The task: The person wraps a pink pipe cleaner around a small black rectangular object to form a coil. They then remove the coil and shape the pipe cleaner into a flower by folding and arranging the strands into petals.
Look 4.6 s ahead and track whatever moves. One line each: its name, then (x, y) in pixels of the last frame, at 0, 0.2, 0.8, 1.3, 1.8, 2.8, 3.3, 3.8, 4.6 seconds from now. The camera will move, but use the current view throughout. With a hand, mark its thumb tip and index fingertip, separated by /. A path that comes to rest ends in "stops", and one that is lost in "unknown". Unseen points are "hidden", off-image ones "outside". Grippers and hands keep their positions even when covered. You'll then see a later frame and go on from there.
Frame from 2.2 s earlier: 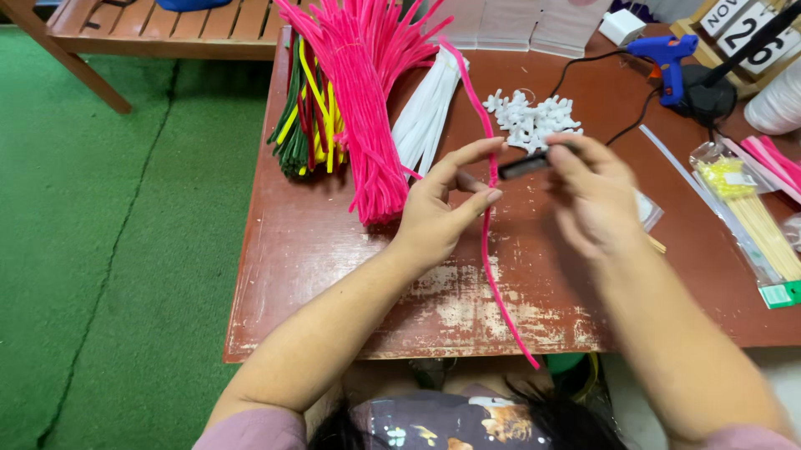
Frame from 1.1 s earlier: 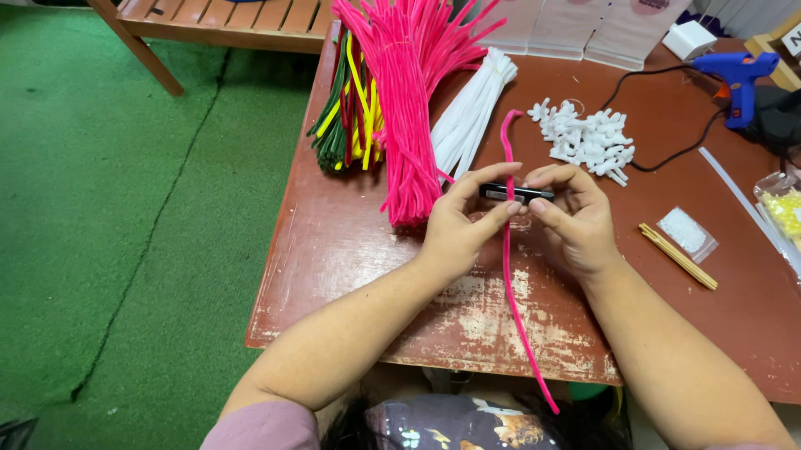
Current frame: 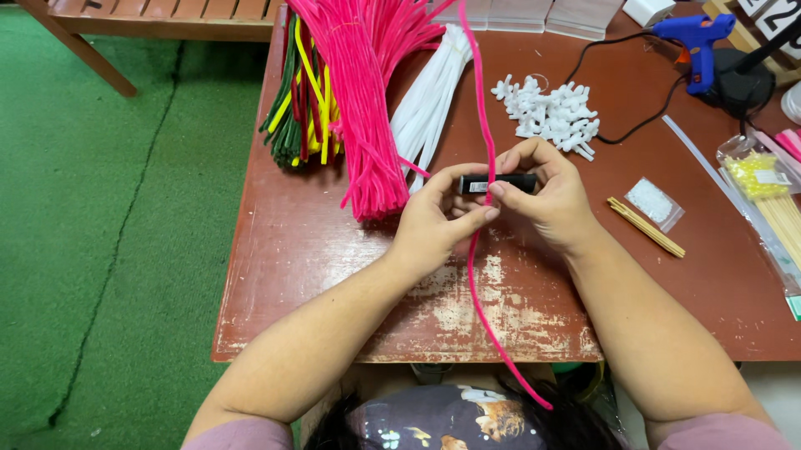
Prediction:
pink pipe cleaner: (488, 198) (486, 198) (499, 207) (508, 210) (477, 179) (485, 188) (507, 203) (485, 182) (482, 182)
small black rectangular lighter: (498, 184) (496, 188) (509, 206) (518, 213) (484, 170) (490, 183) (513, 205) (491, 179) (485, 178)
left hand: (498, 212)/(486, 165) (486, 200)/(479, 177) (498, 208)/(496, 195) (505, 217)/(505, 197) (475, 179)/(467, 158) (485, 184)/(476, 163) (506, 213)/(505, 190) (482, 183)/(475, 160) (481, 182)/(472, 159)
right hand: (494, 182)/(511, 168) (491, 187)/(507, 170) (512, 163)/(509, 133) (511, 164)/(501, 160) (487, 175)/(480, 169) (496, 193)/(495, 190) (520, 174)/(528, 166) (491, 182)/(489, 185) (496, 197)/(494, 194)

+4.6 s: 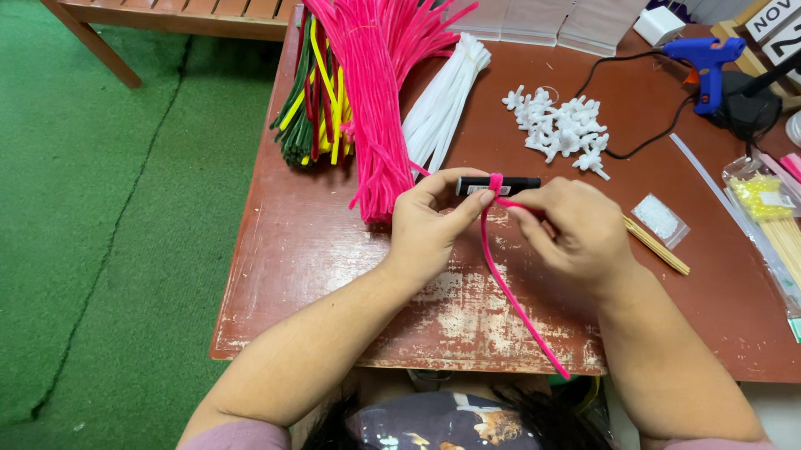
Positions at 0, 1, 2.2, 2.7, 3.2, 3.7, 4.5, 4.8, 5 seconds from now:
pink pipe cleaner: (496, 190) (497, 187) (509, 202) (523, 217) (504, 198) (500, 190) (513, 192) (532, 210) (535, 232)
small black rectangular lighter: (498, 186) (501, 186) (509, 201) (525, 217) (507, 196) (501, 187) (515, 191) (530, 208) (533, 230)
left hand: (495, 190)/(486, 167) (493, 189)/(486, 167) (499, 209)/(498, 190) (513, 225)/(514, 204) (497, 196)/(492, 172) (492, 193)/(483, 172) (503, 211)/(496, 178) (514, 231)/(517, 241) (508, 241)/(499, 250)
right hand: (510, 206)/(507, 203) (498, 192)/(505, 192) (519, 207)/(531, 196) (544, 195)/(543, 190) (512, 198)/(516, 181) (502, 209)/(509, 189) (517, 192)/(516, 185) (538, 212)/(533, 201) (540, 234)/(537, 223)

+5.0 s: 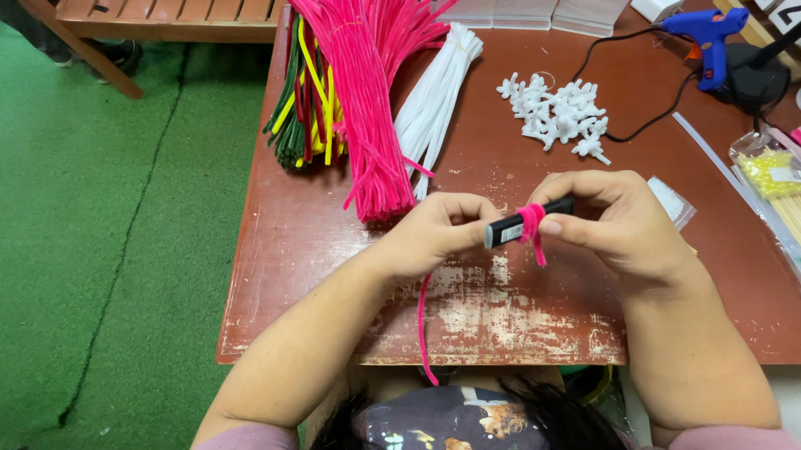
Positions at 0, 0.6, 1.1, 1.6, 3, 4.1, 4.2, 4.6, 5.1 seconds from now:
pink pipe cleaner: (531, 222) (504, 216) (503, 179) (528, 182) (503, 173) (508, 214) (505, 209) (502, 171) (514, 187)
small black rectangular lighter: (529, 221) (511, 214) (506, 178) (527, 181) (509, 174) (518, 211) (518, 205) (513, 171) (524, 185)
left hand: (504, 233)/(495, 243) (488, 205)/(486, 213) (492, 199)/(488, 188) (501, 204)/(502, 202) (486, 194)/(482, 186) (490, 208)/(488, 210) (487, 206)/(487, 206) (490, 191)/(484, 175) (505, 206)/(499, 194)
right hand: (536, 225)/(533, 213) (516, 219)/(513, 209) (511, 183)/(513, 173) (531, 182)/(529, 172) (515, 179)/(516, 166) (528, 217)/(520, 206) (525, 209)/(520, 196) (521, 176)/(523, 164) (532, 188)/(530, 177)

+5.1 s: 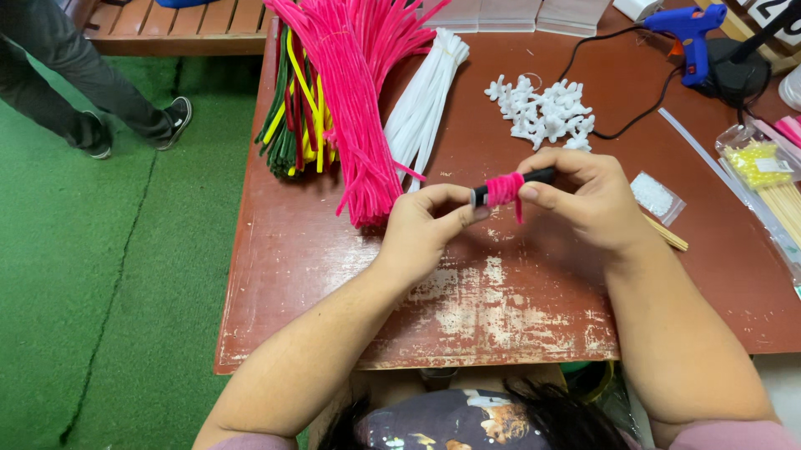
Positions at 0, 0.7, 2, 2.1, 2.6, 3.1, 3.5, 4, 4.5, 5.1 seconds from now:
pink pipe cleaner: (503, 189) (499, 205) (501, 195) (500, 197) (506, 196) (509, 206) (499, 192) (496, 191) (502, 196) (506, 203)
small black rectangular lighter: (513, 186) (511, 200) (514, 195) (512, 197) (522, 196) (523, 207) (511, 191) (507, 191) (514, 195) (517, 205)
left hand: (495, 208)/(489, 197) (481, 209)/(484, 199) (473, 204)/(461, 194) (473, 202)/(456, 183) (490, 214)/(486, 190) (486, 214)/(476, 171) (480, 200)/(473, 171) (482, 197)/(474, 169) (484, 205)/(482, 176) (487, 214)/(489, 188)
right hand: (521, 189)/(519, 178) (517, 205)/(511, 192) (519, 200)/(523, 184) (516, 204)/(523, 188) (522, 201)/(528, 185) (524, 214)/(534, 196) (515, 195)/(520, 182) (514, 200)/(524, 168) (521, 207)/(539, 172) (520, 217)/(531, 197)

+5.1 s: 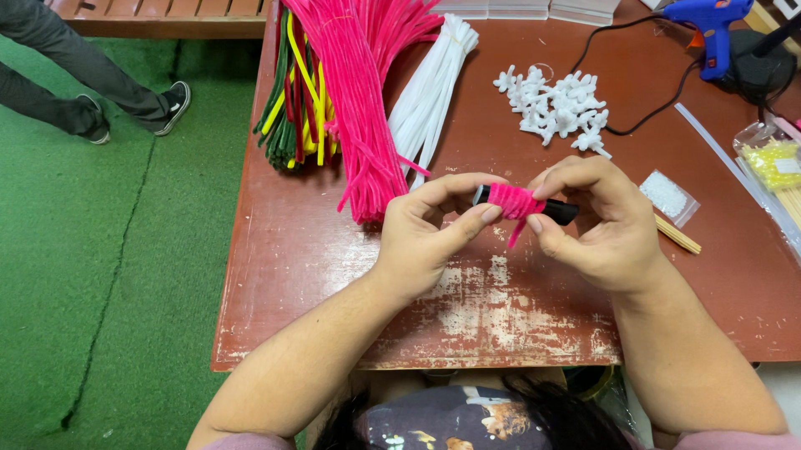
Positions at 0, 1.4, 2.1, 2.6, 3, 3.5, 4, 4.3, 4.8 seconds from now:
pink pipe cleaner: (516, 201) (522, 215) (524, 217) (526, 220) (527, 221) (527, 222) (525, 219) (513, 194) (508, 192)
small black rectangular lighter: (527, 204) (532, 218) (533, 221) (533, 222) (533, 224) (533, 225) (531, 221) (522, 195) (518, 191)
left hand: (496, 212)/(498, 184) (502, 224)/(505, 192) (503, 225)/(507, 194) (504, 229)/(512, 199) (503, 229)/(510, 198) (505, 231)/(511, 201) (504, 228)/(511, 196) (497, 210)/(490, 161) (493, 207)/(497, 183)
right hand: (530, 216)/(542, 195) (533, 234)/(538, 207) (533, 237)/(541, 211) (535, 238)/(538, 213) (532, 239)/(531, 207) (533, 241)/(527, 208) (529, 239)/(522, 198) (526, 208)/(531, 186) (519, 200)/(522, 183)

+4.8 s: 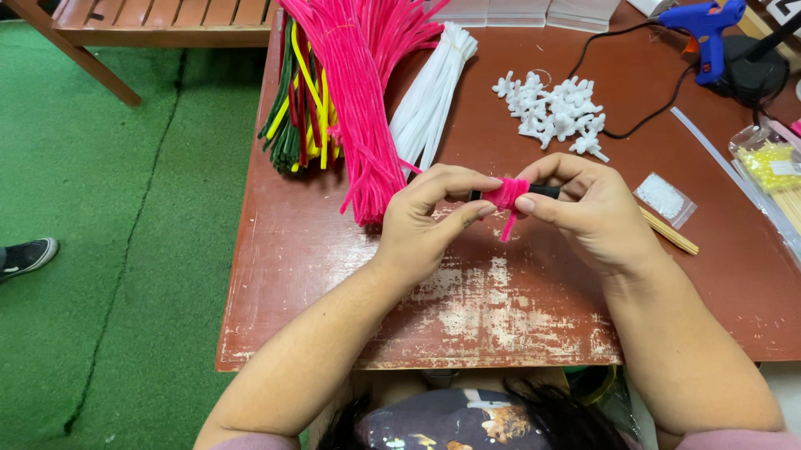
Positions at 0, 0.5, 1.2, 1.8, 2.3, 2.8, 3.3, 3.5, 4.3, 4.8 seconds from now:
pink pipe cleaner: (506, 194) (499, 190) (498, 191) (493, 199) (490, 192) (489, 198) (483, 182) stops
small black rectangular lighter: (516, 193) (509, 186) (508, 187) (501, 199) (497, 191) (497, 192) (488, 170) (484, 166) (483, 170) (482, 176)
left hand: (491, 208)/(494, 184) (488, 194)/(484, 162) (487, 196)/(481, 171) (492, 208)/(491, 184) (489, 200)/(486, 174) (492, 204)/(488, 174) (481, 185)/(476, 158) (477, 183)/(472, 156) (477, 184)/(468, 158) (481, 183)/(480, 167)
right hand: (517, 201)/(519, 185) (509, 195)/(512, 172) (515, 196)/(520, 174) (495, 214)/(497, 190) (497, 200)/(497, 179) (502, 199)/(512, 166) (510, 177)/(503, 176) (494, 187)/(496, 173) (488, 195)/(495, 182) (494, 190)/(492, 186)

